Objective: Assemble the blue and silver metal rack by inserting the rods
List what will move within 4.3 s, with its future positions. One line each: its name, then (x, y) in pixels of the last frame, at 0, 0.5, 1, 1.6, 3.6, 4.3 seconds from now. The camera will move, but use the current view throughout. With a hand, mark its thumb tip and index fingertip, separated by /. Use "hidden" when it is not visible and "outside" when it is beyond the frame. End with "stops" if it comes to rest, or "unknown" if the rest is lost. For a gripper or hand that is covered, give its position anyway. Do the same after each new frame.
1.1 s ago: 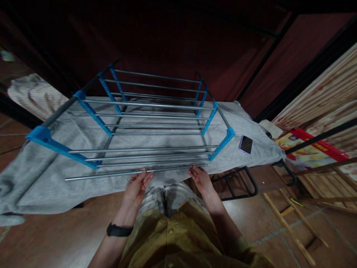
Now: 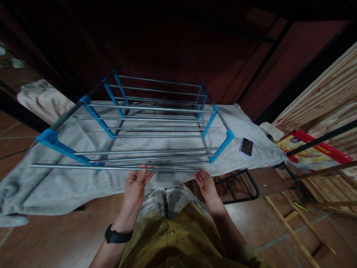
silver metal rod: (124, 168) (108, 161) (102, 125) (172, 176) (171, 183) (172, 184)
left hand: (147, 169)/(145, 168) (147, 169)/(145, 165) (152, 172)/(151, 163) (149, 186)/(163, 174) (131, 182)/(134, 182) (130, 181)/(133, 182)
right hand: (201, 172)/(203, 171) (192, 179)/(193, 179) (182, 185)/(182, 181) (203, 171)/(203, 164) unknown

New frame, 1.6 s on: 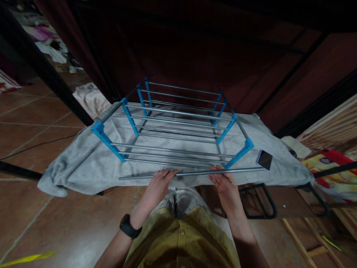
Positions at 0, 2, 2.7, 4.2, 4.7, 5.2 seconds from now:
silver metal rod: (191, 173) (184, 182) (186, 183) (172, 171) (171, 170) (170, 169)
left hand: (166, 181)/(179, 172) (150, 175)/(152, 176) (149, 174)/(151, 176) unknown

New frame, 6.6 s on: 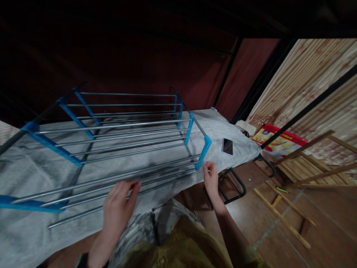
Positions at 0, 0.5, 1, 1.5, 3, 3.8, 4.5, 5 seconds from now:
silver metal rod: (133, 195) (133, 195) (133, 195) (133, 195) (133, 195) (132, 195) (140, 196) (145, 206)
left hand: (141, 186)/(139, 184) (178, 163)/(181, 158) (176, 164)/(182, 159) (175, 164)/(182, 158) (180, 175)/(185, 171) (180, 174)/(184, 171) (155, 196)/(158, 193) (145, 211)/(154, 199)
right hand: (204, 167)/(205, 164) (202, 158)/(203, 151) (202, 157)/(201, 152) (202, 157)/(201, 153) (198, 170)/(196, 167) (198, 171)/(196, 168) (191, 185)/(193, 182) (197, 181)/(199, 182)

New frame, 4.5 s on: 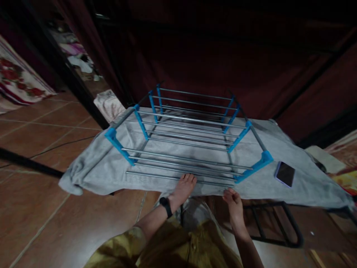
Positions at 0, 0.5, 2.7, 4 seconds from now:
silver metal rod: (180, 179) (185, 189) (169, 182) (154, 160)
left hand: (192, 185)/(194, 184) (183, 193)/(192, 187) (146, 176)/(148, 171) (169, 181)/(171, 174)
right hand: (228, 193)/(229, 191) (236, 193)/(237, 194) (224, 209)/(225, 208) (204, 208)/(203, 206)

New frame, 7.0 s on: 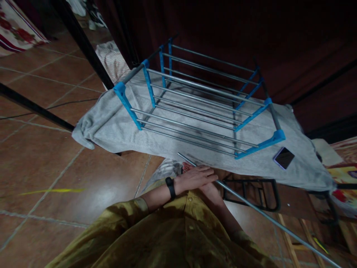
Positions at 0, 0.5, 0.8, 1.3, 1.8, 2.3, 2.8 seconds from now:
silver metal rod: (248, 203) (224, 181) (214, 171) (208, 164) (204, 163) stops
left hand: (207, 177)/(218, 177) (200, 173)/(207, 171) (192, 167)/(201, 165) (187, 163)/(196, 161) (183, 162)/(192, 159) (181, 160)/(189, 158) (182, 160)/(190, 158)

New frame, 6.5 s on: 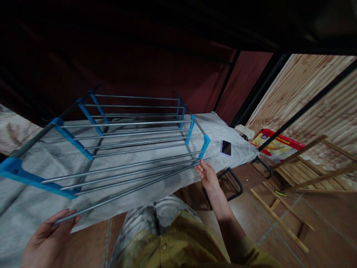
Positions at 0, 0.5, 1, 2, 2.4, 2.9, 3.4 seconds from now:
silver metal rod: (142, 186) (139, 185) (137, 188) (140, 188) (128, 186) (126, 184) (136, 184)
right hand: (202, 161)/(203, 164) (200, 162)/(201, 160) (199, 166)/(202, 167) (198, 173)/(200, 173) (194, 164)/(196, 166) (191, 156)/(192, 157) (190, 158)/(189, 156)

